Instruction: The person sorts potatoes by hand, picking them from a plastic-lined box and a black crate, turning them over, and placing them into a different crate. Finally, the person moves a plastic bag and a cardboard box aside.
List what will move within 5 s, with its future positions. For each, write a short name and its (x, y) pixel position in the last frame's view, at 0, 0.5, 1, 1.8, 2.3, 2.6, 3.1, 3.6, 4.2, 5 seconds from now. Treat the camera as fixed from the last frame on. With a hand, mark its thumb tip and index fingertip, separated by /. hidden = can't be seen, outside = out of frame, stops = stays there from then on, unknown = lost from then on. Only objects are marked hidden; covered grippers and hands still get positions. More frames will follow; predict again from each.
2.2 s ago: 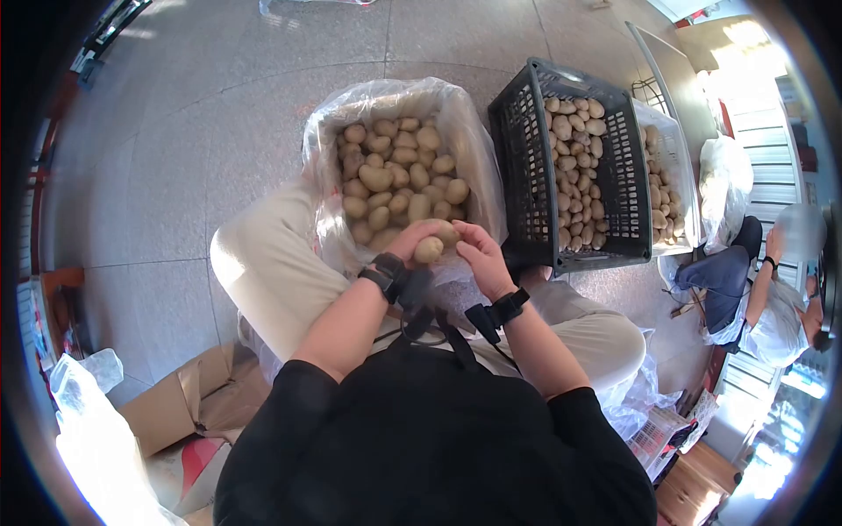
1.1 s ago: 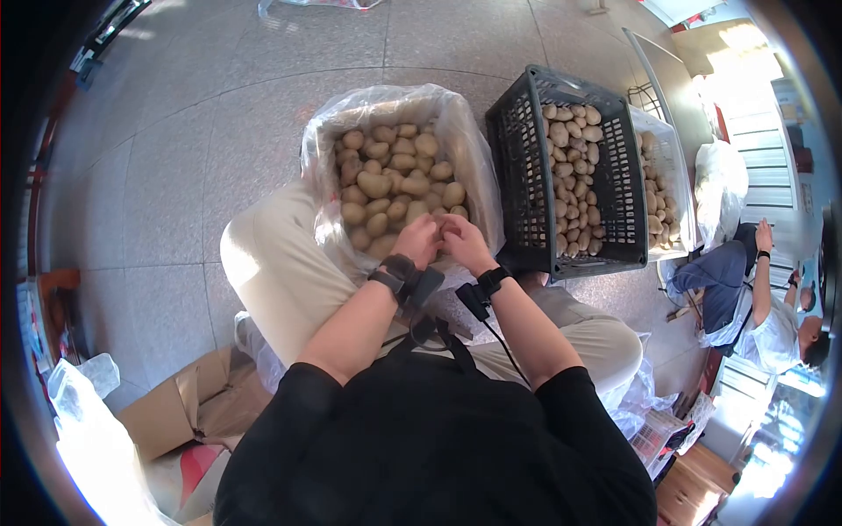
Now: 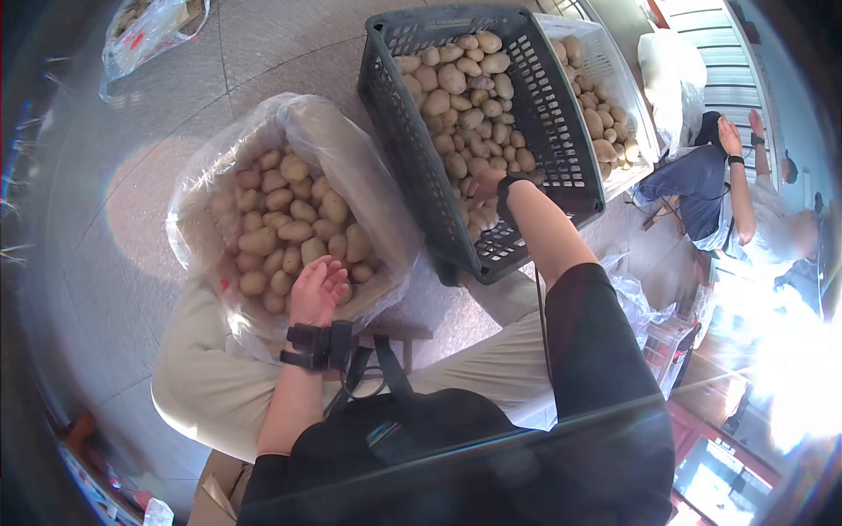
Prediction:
round brown potato: hidden hidden hidden hidden hidden (487, 201) (346, 297) (353, 330) (312, 273) (335, 289)
round tan potato: hidden hidden hidden hidden hidden hidden (381, 310) (343, 328) hidden hidden
left hand: (321, 265)/(328, 259) (324, 260)/(331, 254) (323, 263)/(331, 257) (319, 262)/(327, 257) (317, 265)/(325, 261) (325, 266)/(332, 260) (326, 287)/(343, 288) (327, 320)/(356, 323) (289, 262)/(295, 259) (263, 249)/(267, 244)
right hand: (473, 204)/(470, 196) (451, 224)/(450, 222) (455, 230)/(453, 217) (462, 234)/(458, 222) (471, 236)/(468, 226) (485, 201)/(485, 190) (363, 292)/(367, 290) (343, 312)/(349, 298) (368, 339)/(367, 309) (368, 337)/(366, 316)

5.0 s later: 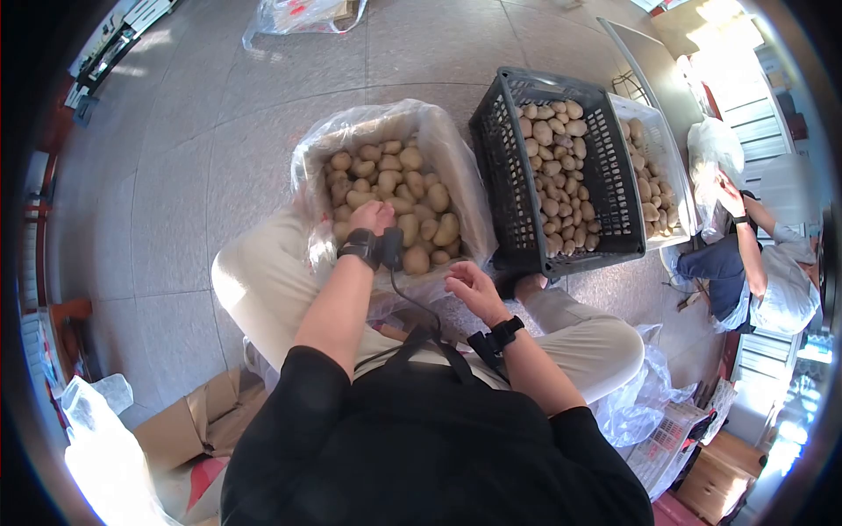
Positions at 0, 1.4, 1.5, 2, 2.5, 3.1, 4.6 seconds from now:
left hand: (375, 200)/(378, 199) (422, 191)/(429, 204) (419, 190)/(426, 201) (410, 180)/(416, 187) (409, 175)/(416, 184) (413, 178)/(420, 187) (433, 199)/(437, 201)
right hand: (449, 282)/(451, 269) (541, 158)/(546, 155) (531, 141)/(539, 136) (561, 109)/(575, 99) (548, 120)/(559, 111) (570, 129)/(587, 130) (564, 123)/(557, 128)

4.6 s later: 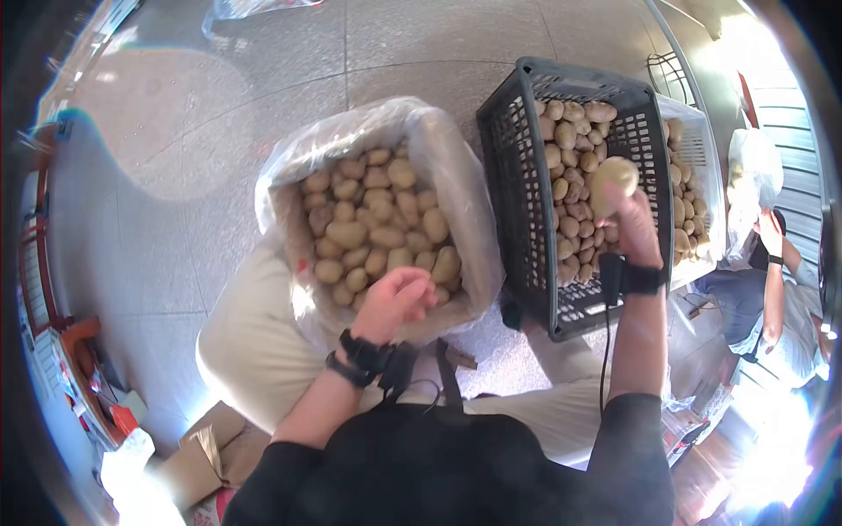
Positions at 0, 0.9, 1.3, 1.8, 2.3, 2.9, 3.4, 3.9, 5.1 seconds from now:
long pale potato: (614, 180) (349, 323) (369, 301) (380, 300) hidden hidden hidden hidden hidden
left hand: (418, 283)/(426, 277) (325, 290)/(349, 305) (357, 284)/(363, 274) (368, 301)/(371, 288) (403, 305)/(407, 302) (422, 292)/(427, 295) (418, 289)/(424, 289) (422, 285)/(427, 285) (439, 324)/(444, 293)
right hand: (611, 185)/(599, 177) (436, 318)/(428, 296) (443, 322)/(434, 318) (439, 326)/(434, 321) (577, 291)/(573, 278) (539, 242)/(547, 221) (539, 245)/(546, 239) (554, 234)/(560, 220) (460, 345)/(461, 327)

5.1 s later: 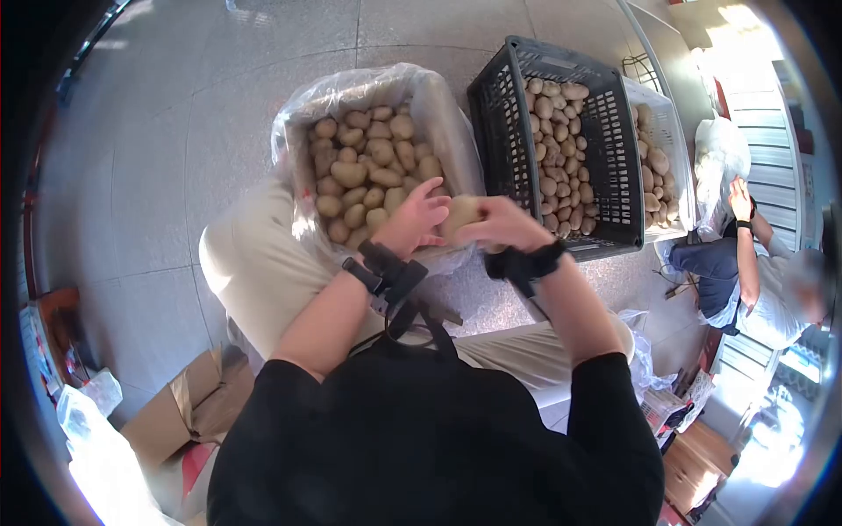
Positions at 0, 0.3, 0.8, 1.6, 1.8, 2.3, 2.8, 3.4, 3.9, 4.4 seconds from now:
large oblong potato: (458, 220) (416, 247) (410, 232) (382, 137) (377, 122) stops
left hand: (444, 213)/(446, 195) (417, 222)/(424, 217) (404, 210)/(405, 193) (367, 152)/(373, 148) (371, 152)/(377, 149) (420, 212)/(400, 231) (418, 205)/(397, 215) (421, 195)/(400, 201) (418, 188)/(401, 198) (413, 198)/(428, 204)
right hand: (463, 230)/(461, 223) (469, 199)/(458, 197) (423, 234)/(417, 223) (424, 259)/(422, 256) (424, 261)/(421, 258) (466, 235)/(457, 233) (612, 173)/(606, 171) (554, 181)/(558, 177) (544, 180)/(556, 180) (458, 183)/(462, 172)

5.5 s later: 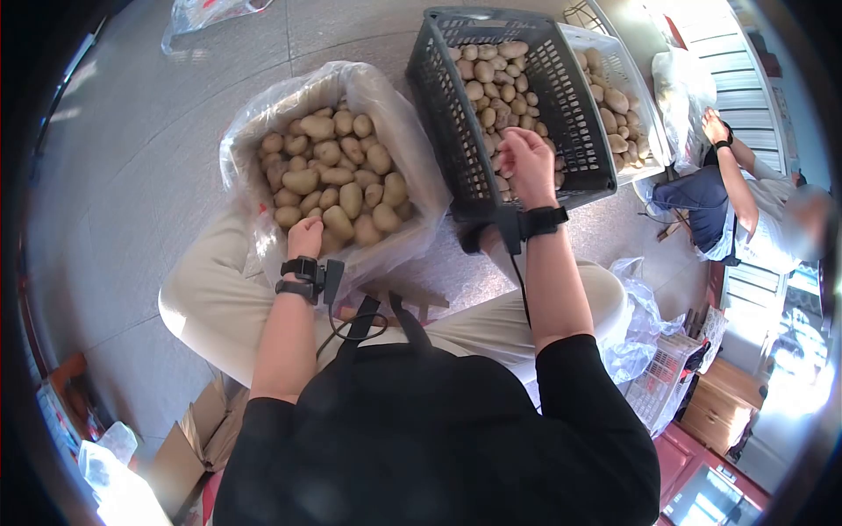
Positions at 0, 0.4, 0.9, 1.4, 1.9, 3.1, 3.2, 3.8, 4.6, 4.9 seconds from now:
oval pale potato: hidden hidden hidden hidden hidden (514, 90) (463, 112) (333, 233) hidden hidden
oval brown potato: hidden hidden hidden hidden hidden (518, 122) (482, 144) (393, 202) hidden hidden
left hand: (318, 223)/(318, 219) (350, 208)/(354, 206) (367, 193)/(370, 194) (365, 191)/(369, 192) (366, 190)/(370, 190) (378, 189)/(382, 185) (374, 185)/(382, 180) (323, 210)/(327, 214) (354, 219)/(358, 210) (361, 211)/(368, 203)
right hand: (511, 135)/(507, 131) (545, 115)/(544, 120) (539, 137)/(539, 134) (508, 145)/(518, 128) (506, 137)/(515, 125) (509, 96)/(507, 96) (463, 127)/(457, 121) (394, 207)/(390, 199) (414, 223)/(408, 216) (502, 156)/(499, 149)

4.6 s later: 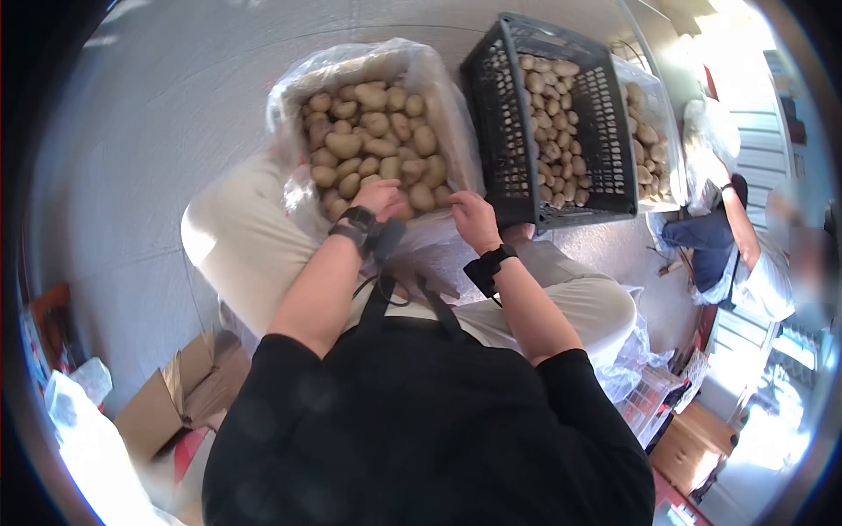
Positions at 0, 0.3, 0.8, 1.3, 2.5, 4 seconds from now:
left hand: (396, 190)/(400, 183) (410, 182)/(417, 177) (425, 171)/(432, 168) (435, 163)/(442, 161) (435, 164)/(442, 163) (328, 171)/(342, 196)
right hand: (458, 204)/(453, 197) (553, 160)/(551, 154) (568, 160)/(567, 156) (535, 178)/(546, 159) (573, 139)/(584, 143) (364, 176)/(362, 162)

